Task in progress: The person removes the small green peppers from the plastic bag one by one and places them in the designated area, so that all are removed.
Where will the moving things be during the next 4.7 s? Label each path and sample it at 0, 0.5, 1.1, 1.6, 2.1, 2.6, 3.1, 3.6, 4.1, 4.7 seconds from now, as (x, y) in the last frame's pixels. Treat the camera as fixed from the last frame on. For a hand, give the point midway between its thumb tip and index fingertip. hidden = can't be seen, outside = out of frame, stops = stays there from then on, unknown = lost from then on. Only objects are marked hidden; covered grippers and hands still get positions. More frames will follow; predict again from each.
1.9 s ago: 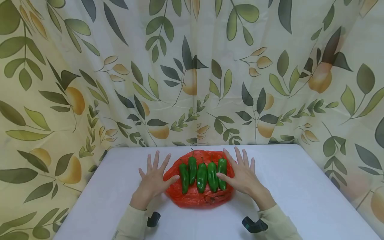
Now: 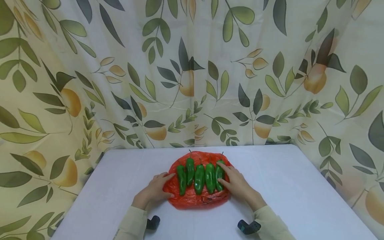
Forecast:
small green pepper: (220, 174) (219, 174) (221, 172) (231, 165) (239, 161) (243, 161) (244, 164) (244, 168) stops
right hand: (224, 171) (223, 171) (224, 168) (233, 161) (242, 157) (247, 157) (248, 160) (248, 164) (248, 164) (251, 161)

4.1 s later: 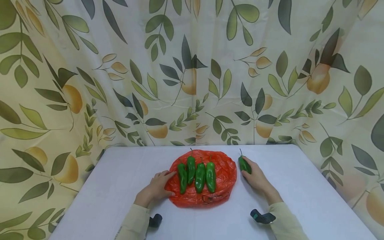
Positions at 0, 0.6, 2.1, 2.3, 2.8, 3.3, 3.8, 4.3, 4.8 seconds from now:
right hand: (249, 163) (252, 161) (226, 163) (223, 166) (216, 173) stops

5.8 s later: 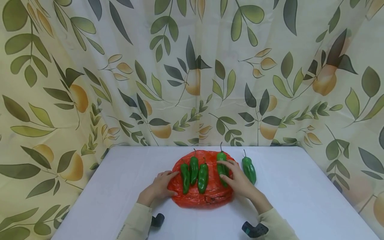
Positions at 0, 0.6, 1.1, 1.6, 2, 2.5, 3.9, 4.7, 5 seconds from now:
small green pepper: (223, 168) (231, 163) (241, 160) (250, 158) (256, 159) (262, 163) (261, 169) stops
right hand: (226, 168) (235, 163) (244, 159) (253, 159) (259, 159) (264, 162) (264, 167) (265, 165) (267, 162)

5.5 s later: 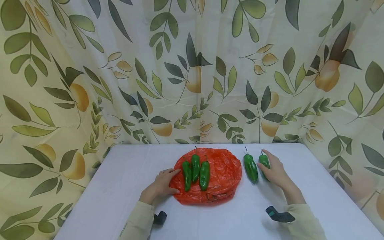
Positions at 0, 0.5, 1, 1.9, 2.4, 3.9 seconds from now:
right hand: (266, 156) (257, 156) (247, 158) (224, 170) (211, 183) (208, 188)

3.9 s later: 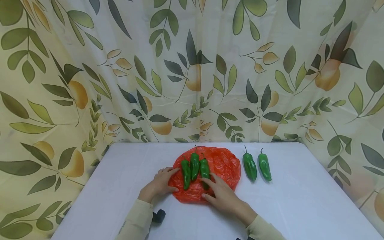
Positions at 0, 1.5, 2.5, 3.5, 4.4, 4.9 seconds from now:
small green pepper: (205, 173) (216, 171) (220, 170) (219, 177) (228, 171) (242, 162)
right hand: (207, 187) (229, 177) (227, 173) (226, 179) (235, 170) (250, 163)

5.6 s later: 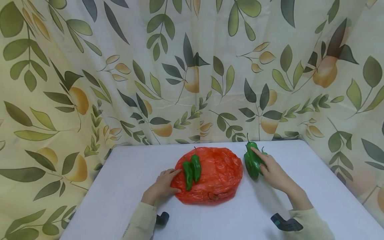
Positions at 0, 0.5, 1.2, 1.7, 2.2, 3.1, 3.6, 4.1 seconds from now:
small green pepper: (255, 155) (264, 155) (272, 155) (277, 160) (280, 165) stops
right hand: (262, 157) (271, 154) (279, 154) (284, 157) (287, 162) (288, 162) (289, 160) (288, 157)

